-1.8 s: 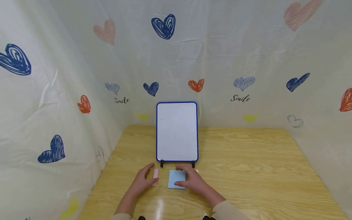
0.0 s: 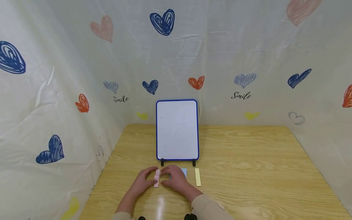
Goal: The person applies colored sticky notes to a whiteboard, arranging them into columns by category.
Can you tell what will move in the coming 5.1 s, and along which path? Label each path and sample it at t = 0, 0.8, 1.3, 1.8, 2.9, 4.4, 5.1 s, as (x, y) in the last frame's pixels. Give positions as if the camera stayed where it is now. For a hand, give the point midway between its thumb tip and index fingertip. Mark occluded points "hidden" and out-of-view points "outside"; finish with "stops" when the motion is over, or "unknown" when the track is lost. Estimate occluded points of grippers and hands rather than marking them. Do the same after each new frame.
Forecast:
pink sticky note strip: (157, 177) (157, 171) (158, 168) (159, 166) (161, 162) (166, 148) (163, 138)
left hand: (155, 176) (156, 177) (156, 177) (157, 177) (156, 176) (161, 145) (161, 133)
right hand: (158, 181) (157, 183) (158, 181) (158, 179) (160, 174) (163, 156) (162, 134)

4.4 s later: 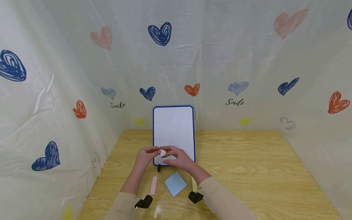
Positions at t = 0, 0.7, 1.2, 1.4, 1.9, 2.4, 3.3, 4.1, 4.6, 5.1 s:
pink sticky note strip: (163, 153) (160, 143) (160, 136) (160, 131) (157, 124) (156, 122) stops
left hand: (158, 150) (158, 138) (157, 131) (156, 127) (153, 121) (153, 121) (155, 120) (155, 120) (155, 121) (153, 123)
right hand: (160, 161) (159, 139) (158, 130) (158, 126) (156, 121) (155, 119) (154, 117) (155, 118) (155, 121) (151, 127)

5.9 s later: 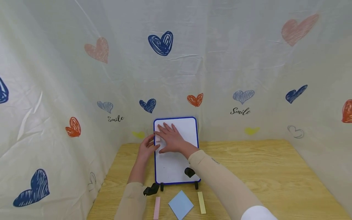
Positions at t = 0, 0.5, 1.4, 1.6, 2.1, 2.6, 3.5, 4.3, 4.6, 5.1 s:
pink sticky note strip: hidden hidden hidden hidden hidden hidden hidden (162, 208) (162, 209) (161, 200)
left hand: (155, 140) (154, 148) (152, 175) (153, 184) (153, 199) (155, 205) (157, 206) (160, 208) stops
right hand: (155, 143) (157, 149) (161, 174) (161, 183) (158, 196) (160, 202) (159, 206) (159, 209) (159, 209) (160, 206)

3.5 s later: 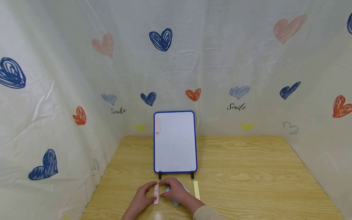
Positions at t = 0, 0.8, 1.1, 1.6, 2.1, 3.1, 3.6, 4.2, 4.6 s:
pink sticky note strip: hidden (159, 195) (159, 195) (159, 187) (161, 184) (161, 182) (161, 180) (163, 169) (163, 163)
left hand: (155, 193) (157, 195) (157, 195) (157, 196) (158, 196) (157, 196) (157, 187) (158, 172) (159, 161)
right hand: (157, 192) (157, 195) (156, 196) (157, 193) (159, 191) (158, 187) (161, 181) (162, 172) (165, 162)

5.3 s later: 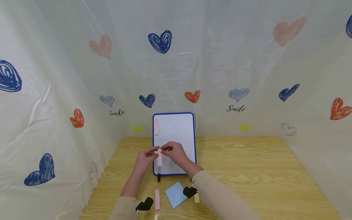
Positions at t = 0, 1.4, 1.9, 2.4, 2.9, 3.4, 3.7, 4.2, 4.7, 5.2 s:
pink sticky note strip: (159, 157) (156, 147) stops
left hand: (156, 152) (153, 146) (154, 146) (154, 145) (154, 145) (153, 146) (152, 147) (151, 151) (149, 155) (151, 163)
right hand: (158, 152) (154, 143) (154, 142) (154, 142) (156, 143) (154, 149) (153, 154) unknown

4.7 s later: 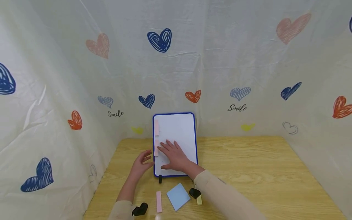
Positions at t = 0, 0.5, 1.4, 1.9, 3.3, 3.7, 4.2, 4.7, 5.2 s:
pink sticky note strip: hidden hidden hidden hidden (160, 200) (162, 202) (161, 195) (163, 192) (164, 190)
left hand: (150, 157) (152, 165) (152, 191) (156, 199) (158, 200) stops
right hand: (157, 159) (161, 170) (160, 196) (159, 200) (159, 203) (159, 202) (159, 199) (160, 197) (161, 195)

